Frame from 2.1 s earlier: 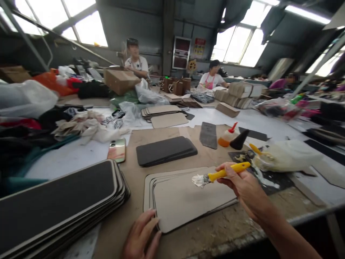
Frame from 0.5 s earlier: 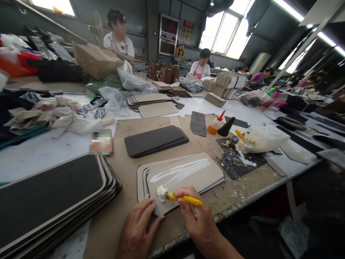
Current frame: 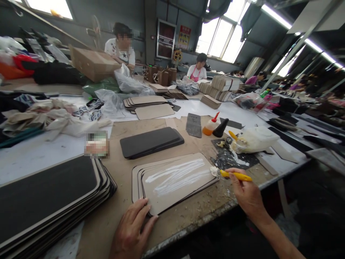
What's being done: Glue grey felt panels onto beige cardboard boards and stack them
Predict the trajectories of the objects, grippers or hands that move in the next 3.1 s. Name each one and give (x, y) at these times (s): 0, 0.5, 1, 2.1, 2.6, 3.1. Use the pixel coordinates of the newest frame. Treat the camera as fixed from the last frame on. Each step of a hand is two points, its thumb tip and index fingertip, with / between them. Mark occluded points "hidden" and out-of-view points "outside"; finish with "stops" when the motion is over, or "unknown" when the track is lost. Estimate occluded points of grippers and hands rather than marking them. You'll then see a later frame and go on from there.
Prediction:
yellow-handled glue brush: (231, 175) (192, 197) (188, 189) (212, 153) (231, 170) (211, 167)
right hand: (232, 174)/(228, 172) (195, 199)/(188, 196) (189, 190)/(183, 187) (214, 149)/(211, 151) (232, 168)/(229, 169) (213, 165)/(209, 165)

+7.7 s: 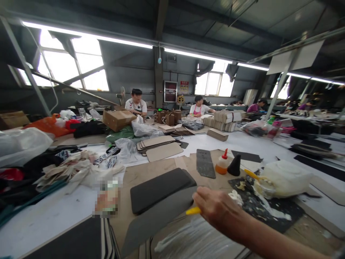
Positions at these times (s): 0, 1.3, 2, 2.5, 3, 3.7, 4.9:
yellow-handled glue brush: (208, 206) (258, 242) (237, 218) (236, 217) (241, 218) (239, 224) (237, 226)
dark grey felt panel: (159, 218) outside (202, 244) (200, 247) (201, 252) (192, 249) (191, 249)
beige cardboard board: (194, 241) (194, 241) (194, 241) (194, 241) (194, 241) (187, 254) (189, 244)
right hand: (201, 200)/(199, 207) (246, 240)/(246, 246) (230, 219)/(236, 225) (230, 220)/(235, 225) (234, 220)/(239, 224) (229, 228)/(233, 230) (227, 230)/(230, 230)

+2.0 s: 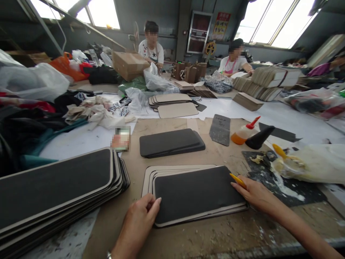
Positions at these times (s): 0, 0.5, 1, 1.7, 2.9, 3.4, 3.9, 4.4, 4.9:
yellow-handled glue brush: (241, 183) (240, 183) (246, 185) (241, 188) (238, 189) (236, 186) (236, 186) (234, 188) (234, 189)
dark grey felt panel: (198, 192) (196, 194) (196, 196) (189, 192) (188, 192) (187, 191) (188, 192) (182, 194) (184, 193)
beige cardboard board: (198, 194) (198, 194) (198, 194) (182, 200) (187, 193) (180, 194) (184, 196) (190, 197) (189, 198)
left hand: (159, 198)/(154, 212) (160, 201)/(153, 213) (160, 204)/(153, 216) (140, 204)/(140, 205) (164, 215)/(169, 196) (143, 201)/(143, 187) (148, 192)/(146, 195) (149, 193)/(144, 194) (148, 192)/(144, 198)
right hand: (233, 182)/(236, 188) (233, 183)/(236, 188) (237, 184)/(241, 188) (228, 188)/(231, 190) (226, 189)/(228, 189) (225, 189)/(228, 187) (224, 188)/(227, 185) (225, 189)/(224, 188) (224, 188)/(222, 186)

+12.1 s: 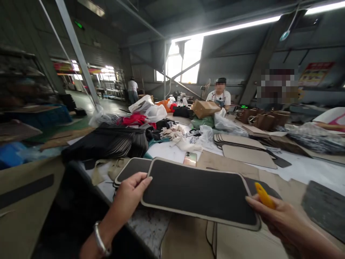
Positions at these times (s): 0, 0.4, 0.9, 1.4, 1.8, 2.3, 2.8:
yellow-handled glue brush: (270, 204) (205, 172) (201, 175) stops
dark grey felt panel: (197, 191) (158, 169) (156, 174) stops
beige cardboard board: (197, 193) (158, 171) (156, 175) stops
left hand: (153, 178)/(153, 181) (130, 159)/(126, 164) (127, 164)/(123, 170) (125, 167)/(120, 172) (127, 167)/(121, 172) stops
right hand: (235, 191)/(244, 201) (191, 170)/(199, 174) (188, 176)/(196, 181) (190, 179)/(193, 185) (190, 180)/(196, 186) (190, 180)/(196, 184) (191, 178)/(195, 182)

